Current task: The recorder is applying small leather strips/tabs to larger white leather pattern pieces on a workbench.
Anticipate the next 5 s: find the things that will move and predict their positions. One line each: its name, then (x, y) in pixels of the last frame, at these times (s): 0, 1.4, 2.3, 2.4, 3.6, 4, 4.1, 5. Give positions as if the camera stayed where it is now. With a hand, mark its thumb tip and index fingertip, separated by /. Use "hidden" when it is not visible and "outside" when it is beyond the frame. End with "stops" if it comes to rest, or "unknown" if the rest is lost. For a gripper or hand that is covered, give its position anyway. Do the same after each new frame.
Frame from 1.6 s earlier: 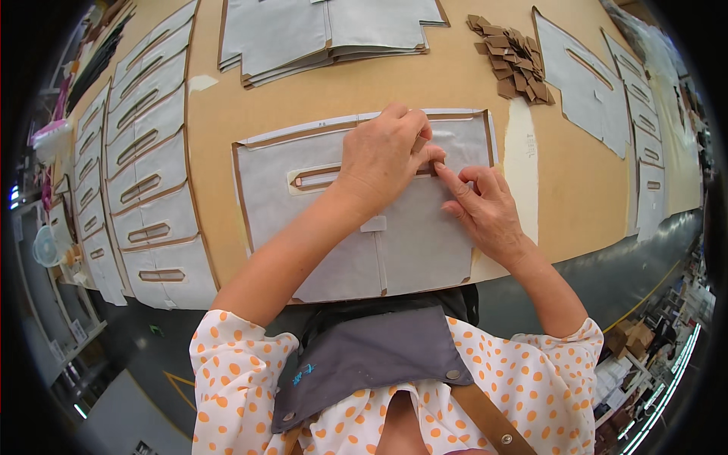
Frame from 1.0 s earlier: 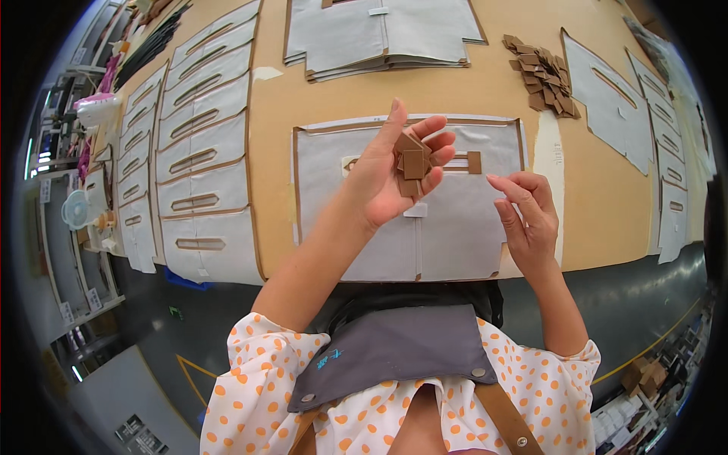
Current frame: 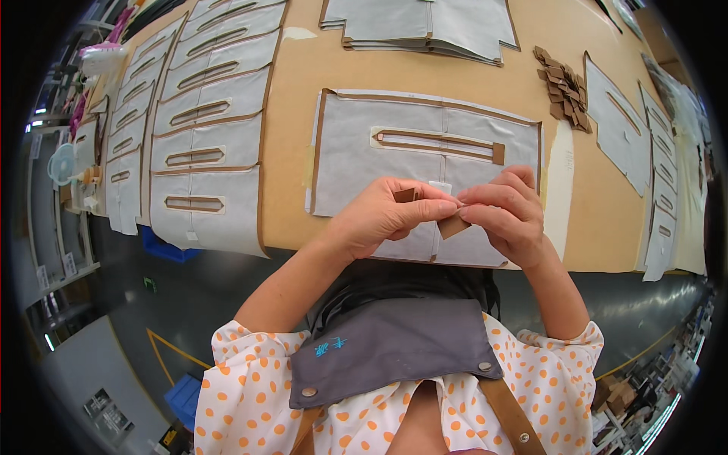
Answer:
handful of small brown leather tabs: (406, 197) (328, 141) (335, 137) (334, 137) (341, 134) (343, 134) (342, 135) hidden
small brown leather tab: (453, 224) (370, 151) (367, 153) (366, 153) (371, 145) (371, 144) (370, 144) hidden
left hand: (445, 199)/(450, 206) (362, 143)/(359, 145) (363, 142)/(358, 145) (362, 142)/(357, 144) (361, 140)/(356, 142) (362, 138)/(357, 141) (361, 138)/(356, 142) (375, 169)/(377, 139)
right hand: (468, 212)/(465, 207) (399, 201)/(391, 168) (399, 201)/(392, 166) (398, 201)/(391, 166) (383, 202)/(377, 149) (381, 202)/(376, 149) (381, 200)/(375, 148) (486, 187)/(497, 152)

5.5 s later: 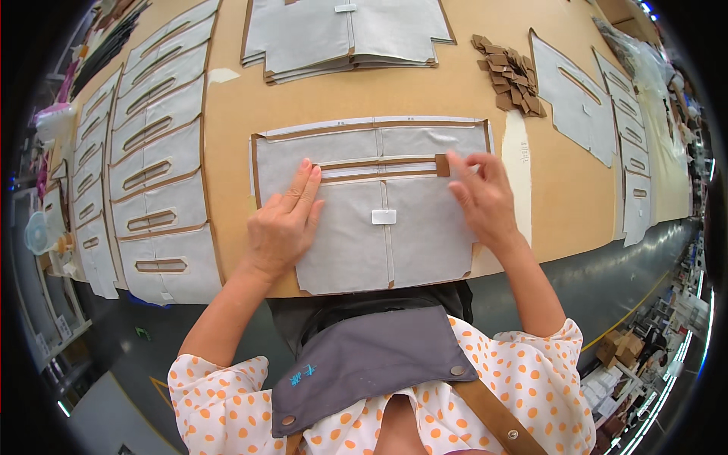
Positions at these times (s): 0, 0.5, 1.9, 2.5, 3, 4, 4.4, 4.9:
white leather panel with brown trim and slot: (379, 204) (385, 192) (376, 15) (343, 24) stops
white leather panel with brown trim and slot: (578, 101) (578, 101) (578, 101) (578, 101) (589, 109) (455, 204) (379, 201) (386, 202)
handful of small brown leather tabs: hidden hidden hidden (196, 57) (224, 118) (344, 213) hidden hidden
small brown leather tab: hidden hidden (268, 15) outside outside outside hidden hidden
left hand: (314, 201)/(317, 170) (321, 195)/(322, 162) (253, 56)/(255, 60) (228, 37)/(223, 34) (261, 97)/(261, 89) (366, 197)/(366, 202) (276, 208)/(274, 211) (291, 207)/(305, 181)
right hand: (451, 182)/(460, 145) (480, 126)/(486, 112) outside (550, 69)/(553, 68) (568, 99)/(566, 98) (530, 204)/(546, 203) (493, 185)/(493, 187) (495, 187)/(496, 187)

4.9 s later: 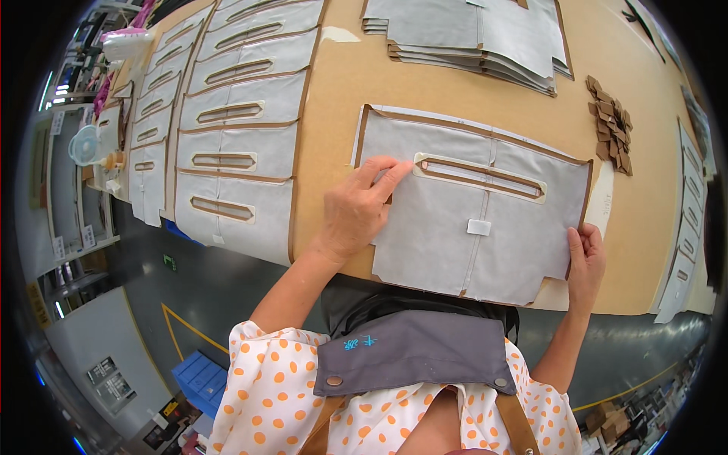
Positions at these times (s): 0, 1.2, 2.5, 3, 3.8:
small brown leather tab: hidden hidden hidden (529, 250) (561, 224)
left hand: (384, 188)/(408, 167) (373, 184)/(407, 165) (478, 201)/(510, 214) (493, 219)/(509, 229) (516, 239)/(535, 222)
right hand: (572, 229)/(572, 229) (565, 230)/(580, 214) (481, 263)/(486, 245) (527, 258)/(533, 255) (567, 225)/(566, 219)

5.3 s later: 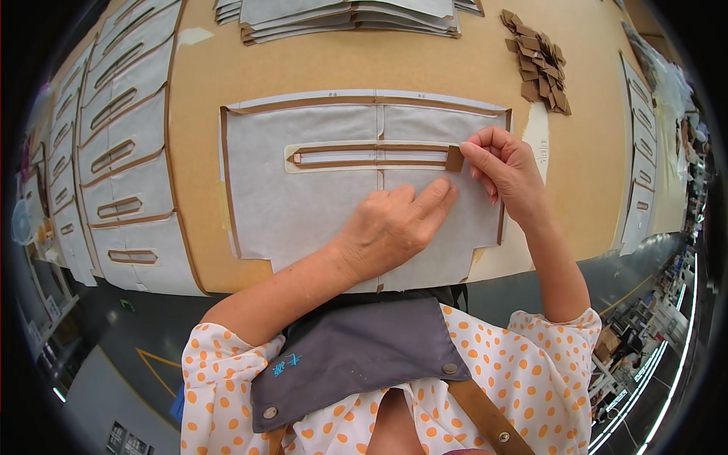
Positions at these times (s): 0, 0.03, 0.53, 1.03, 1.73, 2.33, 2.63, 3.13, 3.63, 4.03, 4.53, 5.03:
handful of small brown leather tabs: hidden hidden hidden hidden hidden hidden hidden hidden (431, 130) (410, 139) (374, 156) (362, 235)
left hand: (420, 215)/(447, 192) (420, 215)/(447, 192) (423, 215)/(444, 193) (425, 212)/(445, 193) (427, 213)/(445, 192) (425, 211)/(444, 190) (425, 209)/(445, 189) (425, 207)/(445, 188) (448, 137)/(439, 124) (455, 138)/(432, 120) (364, 76)/(416, 112) (350, 166)/(404, 167)

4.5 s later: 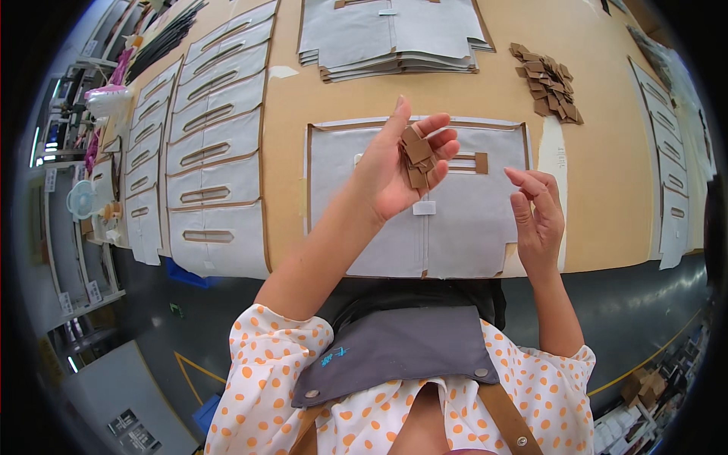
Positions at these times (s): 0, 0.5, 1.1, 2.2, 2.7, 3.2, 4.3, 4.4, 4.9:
handful of small brown leather tabs: (416, 158) (410, 225) (372, 221) (338, 217) (327, 215) (322, 168) stops
small brown leather tab: hidden hidden (414, 188) (375, 199) (368, 200) (359, 164) stops
left hand: (405, 101)/(445, 126) (400, 168)/(441, 170) (403, 206)/(410, 195) (365, 205)/(374, 196) (359, 210)/(360, 205) (353, 167)/(352, 169) stops
right hand: (505, 194)/(504, 170) (424, 214)/(412, 198) (425, 196)/(428, 191) (384, 219)/(385, 201) (386, 209)/(388, 199) (393, 219)/(386, 202) (391, 219)/(384, 201) (390, 219)/(384, 201) (385, 225)/(378, 191)

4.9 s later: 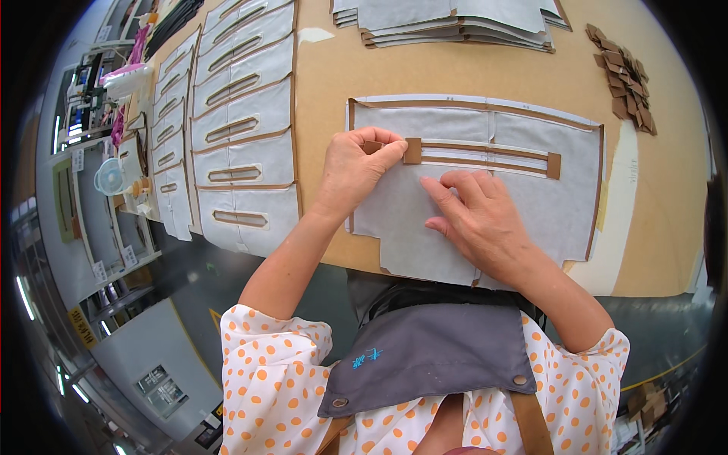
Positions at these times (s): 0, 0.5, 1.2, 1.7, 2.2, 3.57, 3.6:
left hand: (403, 144)/(399, 148) (402, 144)/(399, 148) (402, 140)/(389, 135) (419, 175)/(418, 140) (423, 180)/(420, 140) (413, 168)/(418, 133) (413, 167)/(417, 132)
right hand: (437, 222)/(433, 185) (423, 218)/(416, 161) (423, 209)/(418, 160) (548, 196)/(563, 154) (542, 206)/(554, 164) (585, 153)/(602, 123) (587, 144)/(599, 118)

